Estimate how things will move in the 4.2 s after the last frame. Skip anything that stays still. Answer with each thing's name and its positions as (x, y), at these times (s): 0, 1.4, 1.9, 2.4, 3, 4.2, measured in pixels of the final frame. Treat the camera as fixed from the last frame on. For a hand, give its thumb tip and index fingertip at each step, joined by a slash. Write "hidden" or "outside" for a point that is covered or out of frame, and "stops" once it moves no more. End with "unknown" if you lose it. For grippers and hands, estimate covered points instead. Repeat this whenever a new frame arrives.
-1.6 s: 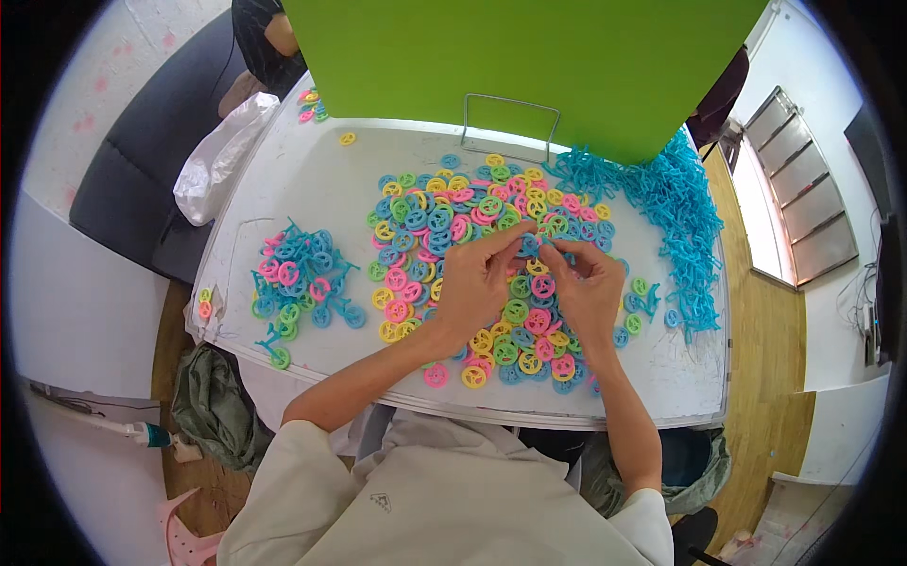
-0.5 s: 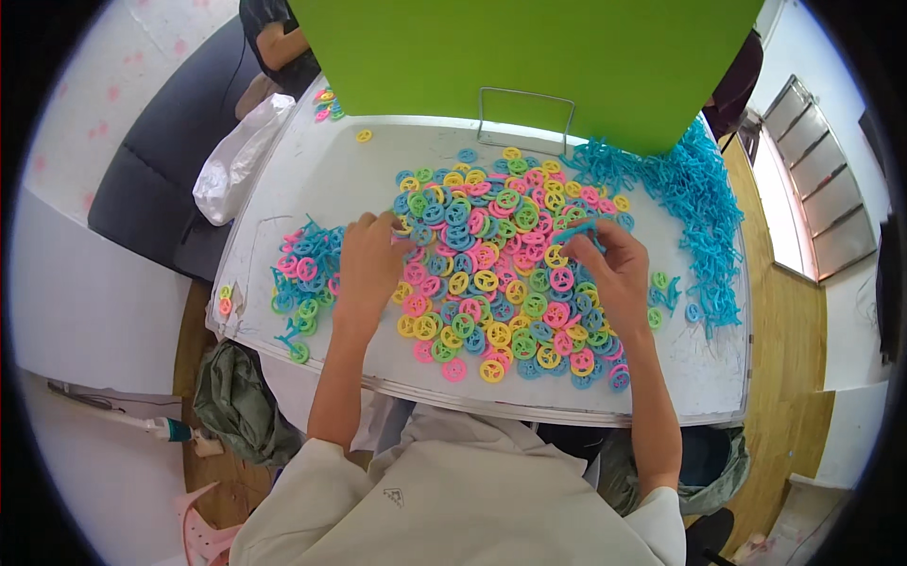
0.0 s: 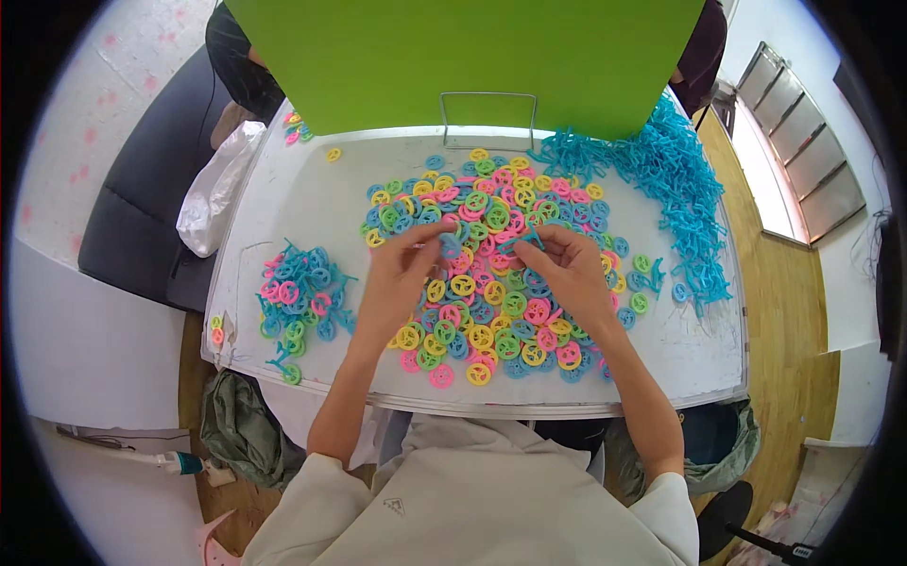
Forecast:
blue toy wheel: (449, 248) (492, 249) (499, 243) (498, 244) hidden hidden
left hand: (440, 246)/(450, 232) (490, 246)/(488, 241) (491, 239)/(497, 227) (488, 240)/(492, 233) (260, 264)/(263, 251) (473, 234)/(473, 214)
right hand: (520, 250)/(517, 243) (511, 260)/(512, 244) (515, 253)/(516, 245) (512, 259)/(516, 244) (586, 181)/(596, 171) (549, 233)/(538, 219)

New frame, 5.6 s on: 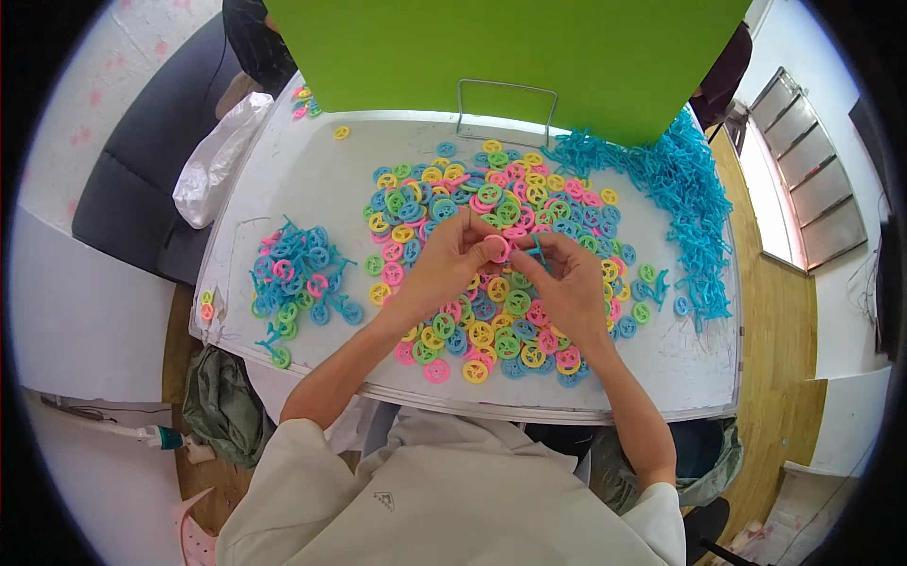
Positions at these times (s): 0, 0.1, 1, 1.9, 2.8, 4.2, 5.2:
left hand: (502, 238)/(495, 240) (501, 240)/(494, 239) (495, 241)/(508, 233) (492, 236)/(499, 228) (499, 241)/(507, 232) (481, 255)/(481, 239) (485, 247)/(482, 246)

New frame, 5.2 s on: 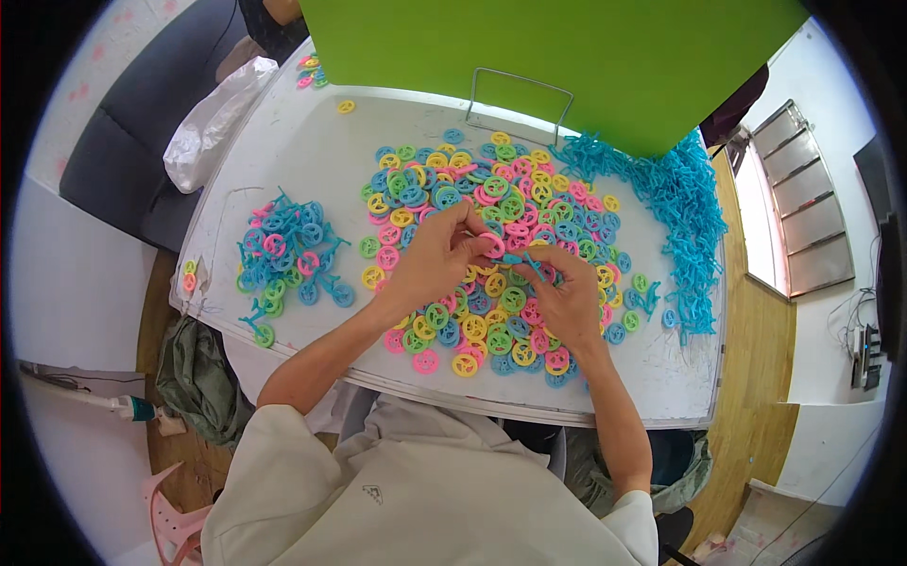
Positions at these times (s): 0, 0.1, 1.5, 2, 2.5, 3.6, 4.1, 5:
teal toy bicycle frame: (523, 262) (524, 260) (541, 253) (294, 184) hidden (321, 181) stops
pink toy wheel: (490, 245) (493, 246) (510, 249) (271, 205) hidden (331, 194) stops
green toy wheel: hidden hidden hidden hidden hidden (486, 237) (487, 242) (514, 259)
left hand: (485, 240)/(483, 239) (485, 243)/(485, 242) (501, 247)/(510, 232) (278, 196)/(280, 173) (313, 217)/(309, 192) (494, 245)/(489, 233) (492, 252)/(494, 239) (516, 262)/(525, 249)
right hand: (521, 269)/(523, 253) (522, 269)/(525, 256) (530, 259)/(535, 256) (658, 237)/(670, 227) (678, 262)/(690, 259) (696, 243)/(704, 239) (704, 245)/(710, 235) (630, 219)/(626, 206)

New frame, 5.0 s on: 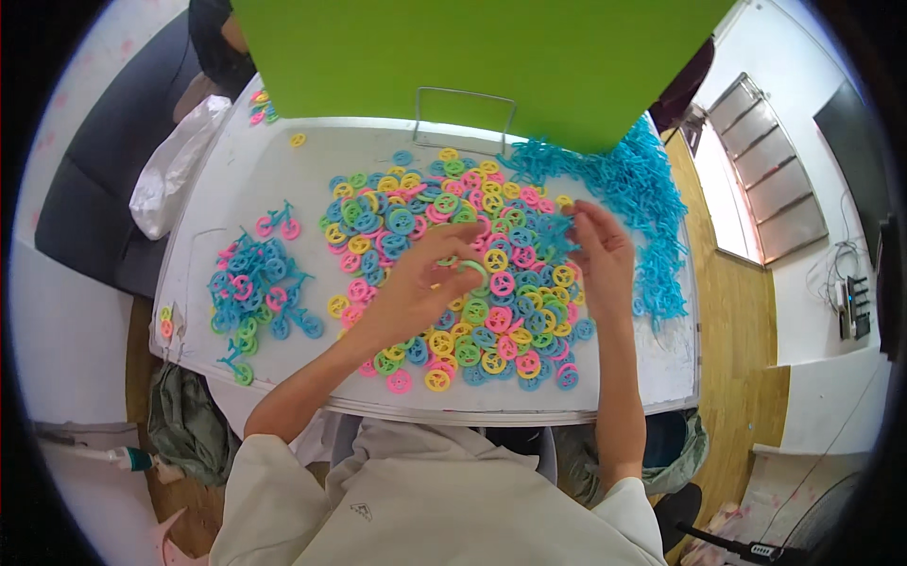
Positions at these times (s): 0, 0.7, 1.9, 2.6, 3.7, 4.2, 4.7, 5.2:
green toy wheel: (471, 272) (468, 281) (471, 282) (472, 290) (439, 258) (425, 237) (411, 252) hidden
teal toy bicycle frame: (553, 233) (497, 288) (500, 277) (501, 277) (467, 280) (436, 303) (460, 288) (473, 280)
left hand: (473, 274)/(480, 260) (472, 276)/(482, 277) (461, 274)/(481, 273) (475, 294)/(480, 290) (434, 249)/(450, 249) (423, 229)/(437, 233) (417, 242)/(433, 242) (469, 292)/(475, 259)
right hand: (584, 216)/(578, 204) (509, 268)/(495, 252) (505, 262)/(492, 247) (505, 271)/(483, 261) (489, 274)/(499, 258) (466, 308)/(457, 289) (482, 285)/(470, 273) (491, 276)/(484, 261)

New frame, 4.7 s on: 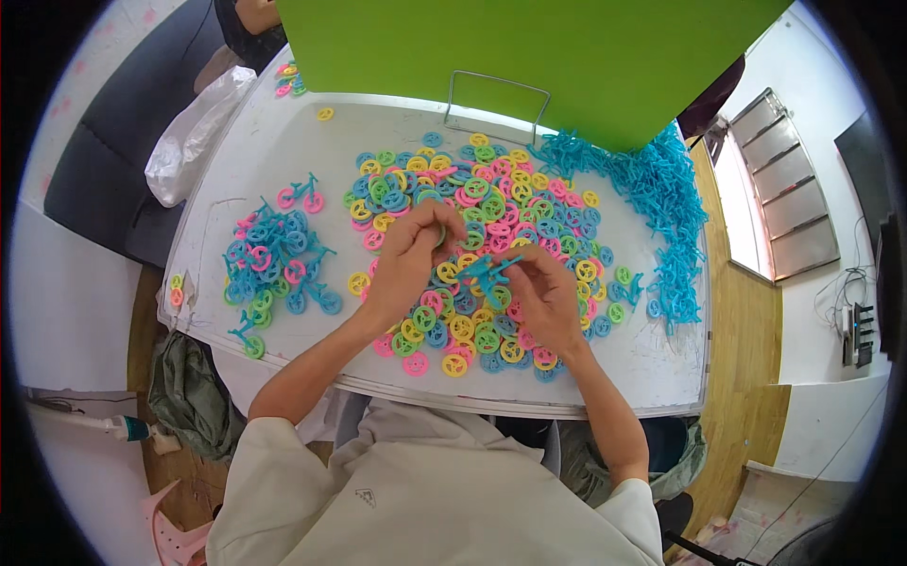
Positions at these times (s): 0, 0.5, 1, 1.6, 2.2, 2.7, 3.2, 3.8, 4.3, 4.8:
green toy wheel: (439, 233) hidden hidden hidden (472, 245) (475, 248) (472, 253) (484, 248) (488, 255) (493, 249)
teal toy bicycle frame: (485, 273) (499, 266) (493, 261) (496, 245) (510, 250) (511, 255) (503, 259) (502, 271) (501, 278) (510, 261)
left hand: (447, 223)/(462, 224) (494, 278)/(502, 245) (481, 251)/(489, 239) (480, 243)/(487, 235) (486, 247)/(499, 230) (478, 248)/(474, 237) (470, 257)/(468, 251) (478, 246)/(488, 229) (481, 251)/(492, 236) (480, 249)/(490, 237)
right hand: (506, 272)/(496, 260) (516, 264)/(511, 248) (516, 262)/(511, 239) (636, 222)/(644, 208) (504, 270)/(509, 238) (501, 267)/(508, 246) (491, 269)/(499, 257) (495, 268)/(504, 247) (498, 265)/(507, 260) (499, 264)/(514, 253)

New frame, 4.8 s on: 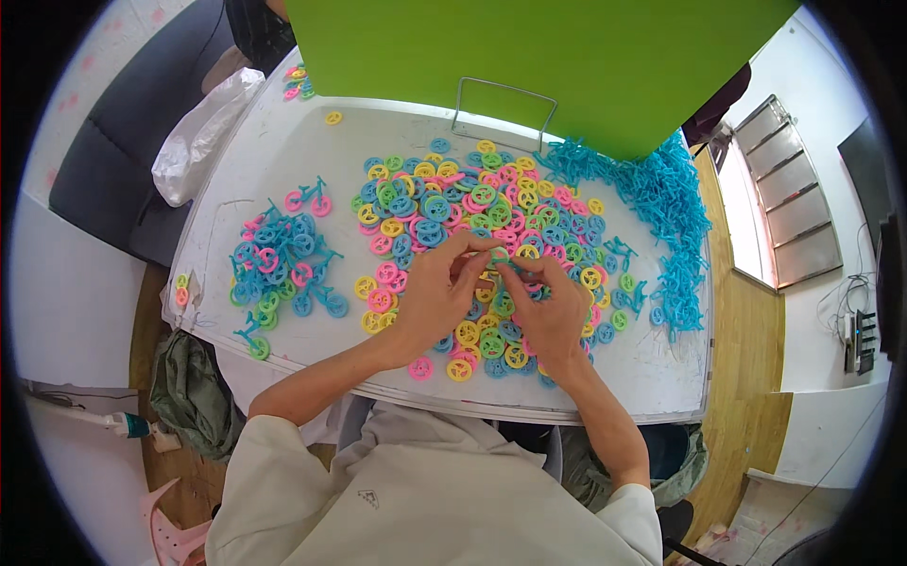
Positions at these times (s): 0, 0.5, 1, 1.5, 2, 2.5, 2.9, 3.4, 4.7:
green toy wheel: (499, 256) (508, 260) (487, 279) (483, 278) (494, 270) (490, 247) hidden hidden hidden
teal toy bicycle frame: (516, 269) (520, 264) (510, 272) (510, 271) (515, 268) (511, 268) (529, 265) (534, 258) (536, 257)
green toy wheel: hidden hidden hidden hidden hidden hidden (476, 240) (493, 250) (503, 256)
left hand: (487, 257)/(496, 245) (487, 267)/(498, 251) (483, 270)/(485, 249) (473, 265)/(479, 253) (481, 267)/(492, 261) (483, 260)/(493, 247) (478, 246)/(478, 221) (489, 243)/(488, 233) (491, 255)/(503, 244)
right hand: (505, 271)/(520, 260) (514, 269)/(526, 257) (514, 280)/(511, 275) (506, 287)/(502, 278) (519, 278)/(514, 272) (515, 284)/(521, 259) (522, 275)/(525, 259) (534, 269)/(533, 253) (520, 258)/(521, 257)

